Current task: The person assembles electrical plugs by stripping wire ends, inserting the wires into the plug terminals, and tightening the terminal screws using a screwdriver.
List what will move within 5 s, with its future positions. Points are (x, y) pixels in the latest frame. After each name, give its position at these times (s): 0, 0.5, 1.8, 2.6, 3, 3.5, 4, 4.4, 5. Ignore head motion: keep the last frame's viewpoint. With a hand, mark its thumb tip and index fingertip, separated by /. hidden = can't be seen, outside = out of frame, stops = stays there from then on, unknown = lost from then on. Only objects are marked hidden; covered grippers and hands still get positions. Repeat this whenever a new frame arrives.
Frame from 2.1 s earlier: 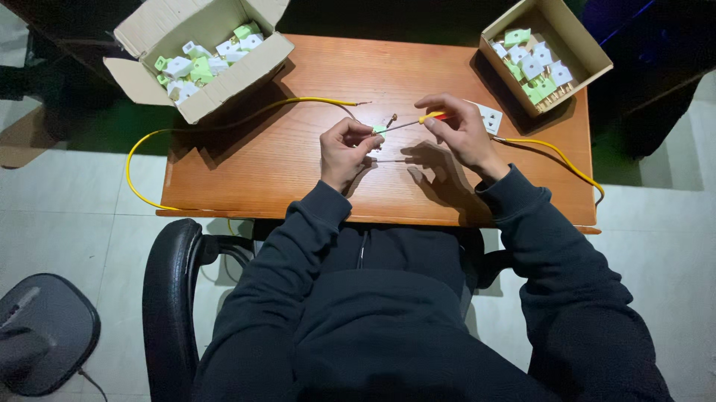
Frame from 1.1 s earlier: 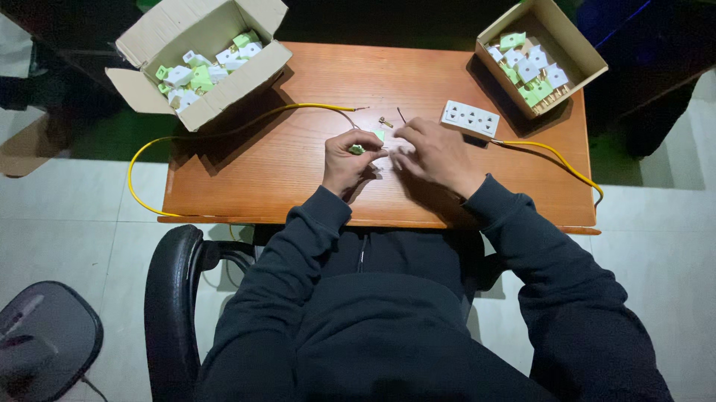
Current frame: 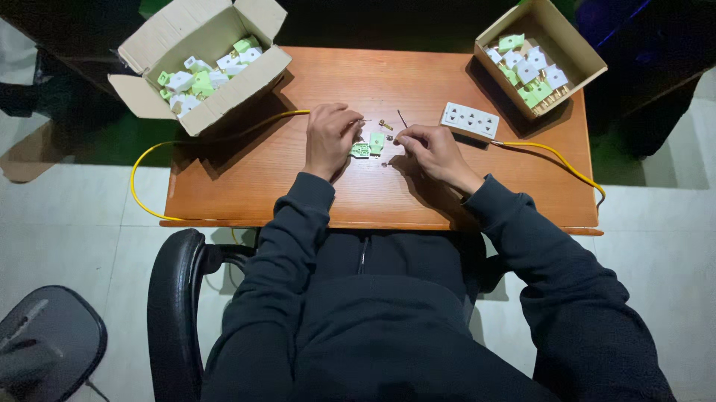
brass plug pin: (393, 138) (392, 134) (385, 142) (383, 141) (383, 142) (383, 145) (382, 145) (381, 143) (369, 141)
left hand: (363, 122)/(361, 119) (377, 139)/(379, 135) (379, 143)/(380, 139) (378, 142)/(378, 137) (379, 144)/(380, 140) (382, 146)/(379, 135) (382, 146)/(382, 140) (379, 145)/(381, 139) (376, 140)/(375, 137)
right hand: (400, 138)/(395, 141) (400, 133)/(395, 133) (394, 140)/(393, 139) (390, 142)/(389, 142) (390, 142)/(389, 144) (388, 143)/(389, 142) (387, 142)/(387, 144) (387, 141)/(385, 142) (415, 148)/(415, 129)

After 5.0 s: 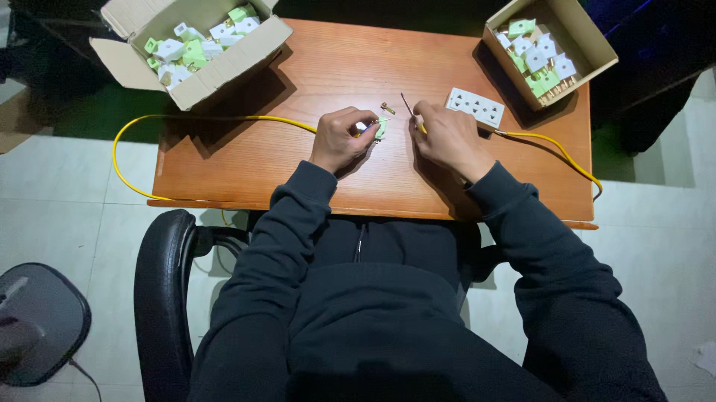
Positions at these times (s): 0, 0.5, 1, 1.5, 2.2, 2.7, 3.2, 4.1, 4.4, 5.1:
yellow-handled screwdriver: (415, 117) (417, 108) (399, 120) (398, 122) (399, 120) (395, 121) (393, 122) (391, 121) (389, 124) (386, 125)
right hand: (416, 135)/(417, 114) (425, 106)/(419, 111) (406, 114)/(402, 121) (395, 123)/(400, 110) (389, 126)/(400, 103) (384, 128)/(403, 116) (387, 128)/(397, 117) (386, 129)/(398, 114) (392, 118)/(403, 122) (392, 122)/(394, 120)

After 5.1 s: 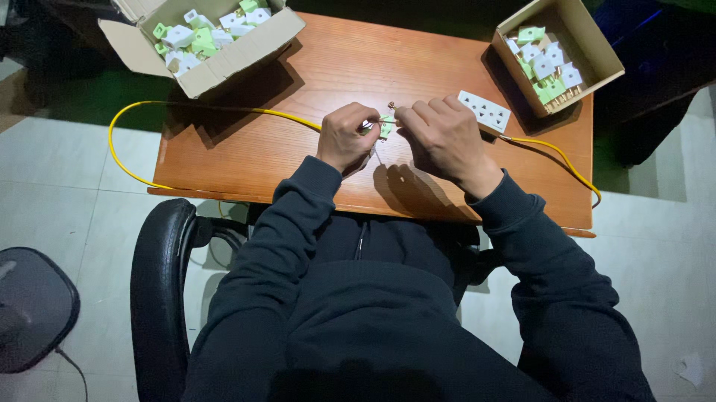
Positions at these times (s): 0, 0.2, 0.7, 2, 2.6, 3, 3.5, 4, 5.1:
yellow-handled screwdriver: (396, 123) (394, 123) (394, 128) (422, 104) (414, 123) (434, 98) (434, 98) hidden hidden
left hand: (379, 121)/(378, 122) (378, 119)/(380, 122) (381, 125)/(381, 126) (378, 115)/(376, 107) (376, 121)/(368, 85) (383, 127)/(373, 88) (385, 127)/(383, 121) (370, 109)/(371, 109) (371, 114)/(372, 110)
right hand: (402, 120)/(404, 119) (397, 120)/(406, 125) (402, 123)/(412, 128) (425, 109)/(437, 108) (407, 134)/(416, 128) (396, 132)/(392, 120) (396, 124)/(393, 125) (404, 117)/(402, 109) (397, 124)/(398, 115)

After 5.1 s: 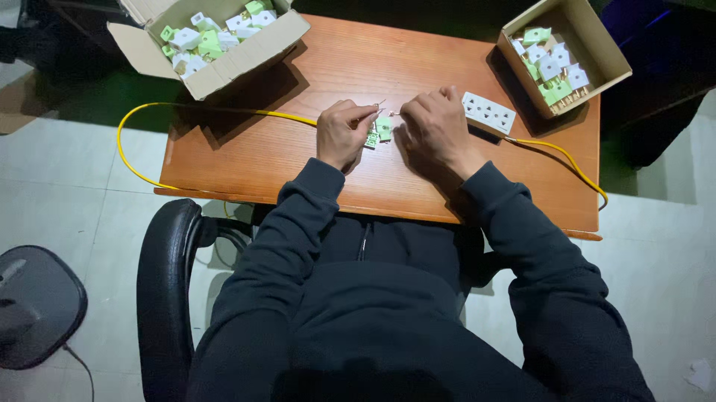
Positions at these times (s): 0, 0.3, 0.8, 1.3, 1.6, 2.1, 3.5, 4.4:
yellow-handled screwdriver: hidden hidden hidden hidden hidden hidden (425, 108) (408, 115)
brass plug pin: (395, 114) (389, 115) (389, 116) (387, 117) (389, 120) (388, 122) (380, 125) (378, 125)
left hand: (376, 114)/(377, 111) (379, 119)/(382, 112) (383, 119)/(382, 114) (383, 119)/(384, 123) (386, 122)/(389, 121) (389, 124)/(389, 120) (386, 124)/(384, 126) (388, 128)/(384, 126)
right hand: (402, 125)/(403, 116) (402, 116)/(398, 115) (403, 115)/(400, 114) (394, 116)/(390, 119) (394, 118)/(393, 124) (395, 118)/(391, 120) (432, 99)/(435, 94) (415, 110)/(413, 105)

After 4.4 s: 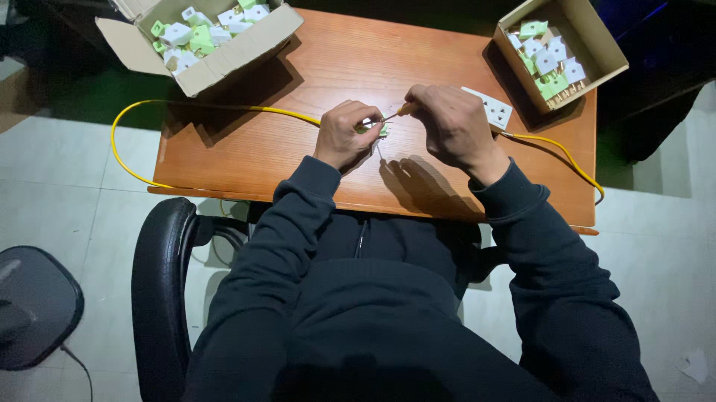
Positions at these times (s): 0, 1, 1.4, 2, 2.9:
yellow-handled screwdriver: (403, 111) (397, 93) (389, 86) (386, 94) (386, 92)
brass plug pin: (374, 122) (382, 107) stops
left hand: (383, 124)/(379, 122) (376, 106)/(374, 108) stops
right hand: (410, 106)/(408, 101) (416, 90)/(405, 86) (395, 75)/(397, 77) (375, 89)/(393, 86) (381, 84)/(401, 90)

